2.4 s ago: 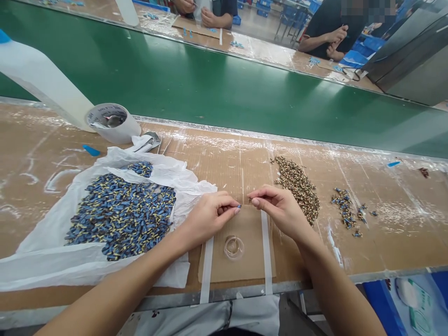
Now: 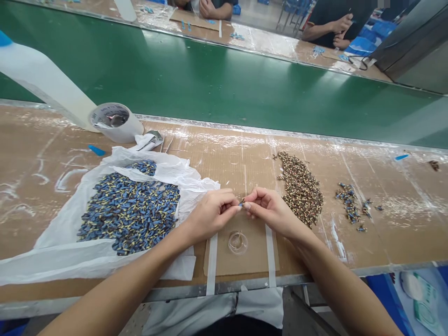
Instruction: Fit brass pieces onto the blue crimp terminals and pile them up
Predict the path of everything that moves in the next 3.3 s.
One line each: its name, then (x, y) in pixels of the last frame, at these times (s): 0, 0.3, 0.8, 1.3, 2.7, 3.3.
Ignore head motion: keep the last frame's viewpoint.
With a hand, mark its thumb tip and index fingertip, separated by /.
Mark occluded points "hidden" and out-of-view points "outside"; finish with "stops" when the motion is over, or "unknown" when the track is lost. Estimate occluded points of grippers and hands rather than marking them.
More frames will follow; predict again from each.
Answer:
right hand: (244, 206)/(246, 207) (246, 200)/(247, 200) (248, 197)/(245, 212) (241, 203)/(242, 217) (243, 206)/(247, 219) (241, 208)/(245, 219)

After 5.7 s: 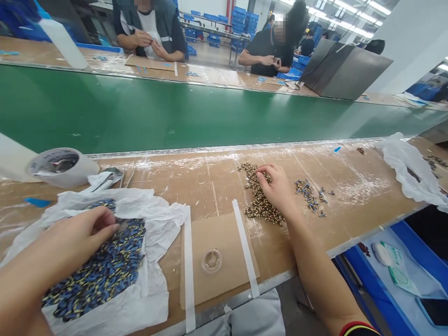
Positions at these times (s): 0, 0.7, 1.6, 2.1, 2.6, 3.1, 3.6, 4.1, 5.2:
blue crimp terminal: hidden (128, 209) (201, 220) (211, 221) (216, 225) stops
thin wooden toothpick: (213, 259) (213, 259) (213, 259) (213, 262) (215, 255) (220, 215) (219, 218) (218, 220) (213, 261)
right hand: (262, 173)/(258, 174) (243, 189)/(240, 190) (214, 261)/(213, 256) (212, 259)/(216, 259) (219, 244)/(221, 247) (226, 212)/(227, 213) (224, 216)/(225, 218) (223, 218)/(224, 220) (216, 264)/(216, 266)

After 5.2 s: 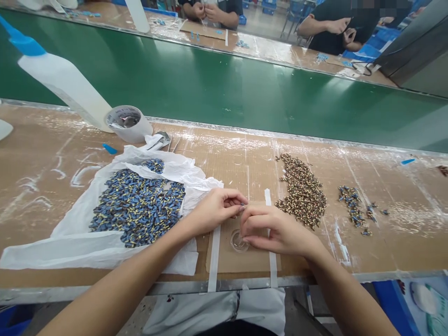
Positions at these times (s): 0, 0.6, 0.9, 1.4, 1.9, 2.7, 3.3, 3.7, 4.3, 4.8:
blue crimp terminal: (244, 206) (243, 205) (243, 205) (245, 200) (244, 196) (244, 199) (243, 204) (243, 205) (245, 198) (244, 202)
small brass piece: hidden hidden hidden (268, 186) (252, 193) (247, 197) (246, 201) (245, 202) (250, 196) (248, 199)
left hand: (244, 209)/(249, 208) (244, 208)/(248, 207) (244, 208)/(248, 206) (244, 205)/(248, 203) (241, 198)/(248, 198) (241, 200)/(242, 205) (238, 204)/(239, 210) (236, 204)/(238, 211) (245, 205)/(249, 196) (243, 204)/(238, 214)
right hand: (245, 241)/(244, 242) (287, 176)/(280, 176) (284, 180)/(280, 182) (270, 188)/(265, 185) (256, 193)/(255, 194) (250, 202)/(251, 202) (248, 205)/(251, 208) (247, 204)/(250, 208) (252, 200)/(255, 201) (250, 202)/(251, 201)

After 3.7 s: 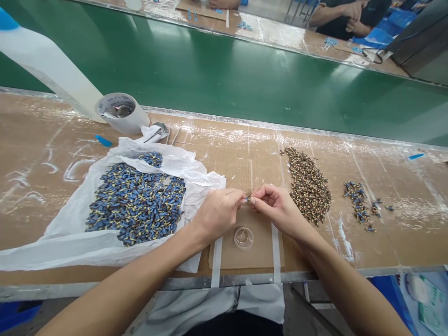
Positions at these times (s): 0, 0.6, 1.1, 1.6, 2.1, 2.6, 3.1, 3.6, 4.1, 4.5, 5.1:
left hand: (240, 200)/(242, 207) (249, 201)/(253, 192) (247, 200)/(241, 210) (247, 201)/(244, 211) (244, 206)/(241, 215) (246, 205)/(245, 214) (248, 203)/(243, 213) (246, 203)/(242, 212) (249, 199)/(246, 210) (251, 202)/(245, 214) (252, 198)/(250, 210)
right hand: (251, 200)/(255, 204) (257, 196)/(261, 198) (256, 198)/(256, 198) (255, 197)/(256, 209) (250, 201)/(257, 213) (252, 198)/(254, 212) (255, 196)/(258, 210) (249, 198)/(249, 211) (260, 187)/(258, 205) (250, 196)/(252, 211) (260, 187)/(255, 199)

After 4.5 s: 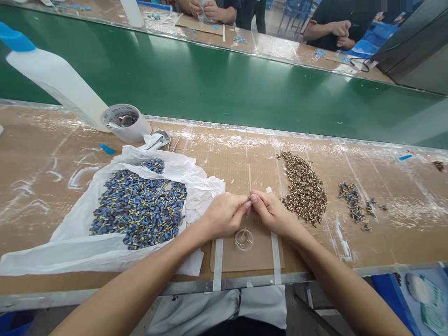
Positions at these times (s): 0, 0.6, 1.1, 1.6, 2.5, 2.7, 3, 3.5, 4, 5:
blue crimp terminal: hidden hidden hidden hidden (230, 184) (235, 189) (240, 195) (242, 195) (244, 199) (248, 205)
thin wooden toothpick: (244, 237) (244, 237) (244, 237) (244, 237) (244, 237) (244, 237) (244, 237) (245, 236) (245, 234) (256, 198)
left hand: (250, 205)/(245, 216) (251, 200)/(249, 212) (201, 173)/(196, 179) (173, 188)/(169, 189) (229, 182)/(229, 178) (239, 191)/(237, 184) (241, 197)/(239, 194) (244, 196)/(246, 197) (246, 202)/(247, 201) (250, 208)/(252, 208)
right hand: (249, 199)/(251, 213) (258, 189)/(254, 201) (304, 169)/(304, 174) (331, 166)/(330, 171) (287, 174)/(285, 178) (279, 181)/(276, 186) (266, 192)/(264, 198) (245, 235)/(245, 234) (248, 232)/(251, 231) (264, 195)/(265, 195)

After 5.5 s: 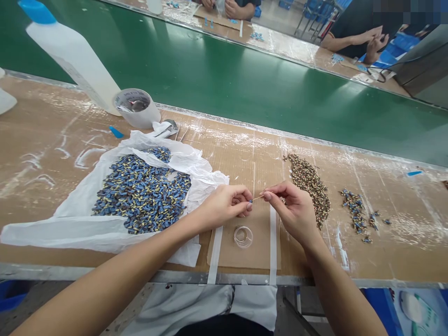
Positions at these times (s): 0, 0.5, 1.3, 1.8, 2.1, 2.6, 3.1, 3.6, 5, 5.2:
small brass piece: hidden hidden hidden hidden hidden hidden (264, 184) (254, 192) stops
thin wooden toothpick: (258, 198) (256, 199) (245, 234) stops
right hand: (266, 195)/(266, 196) (265, 197)/(266, 200) (251, 239)/(248, 239) (307, 173)/(304, 173) (298, 172)/(296, 175) (296, 174)/(295, 178) (265, 187)/(267, 188) (256, 197)/(257, 196) stops

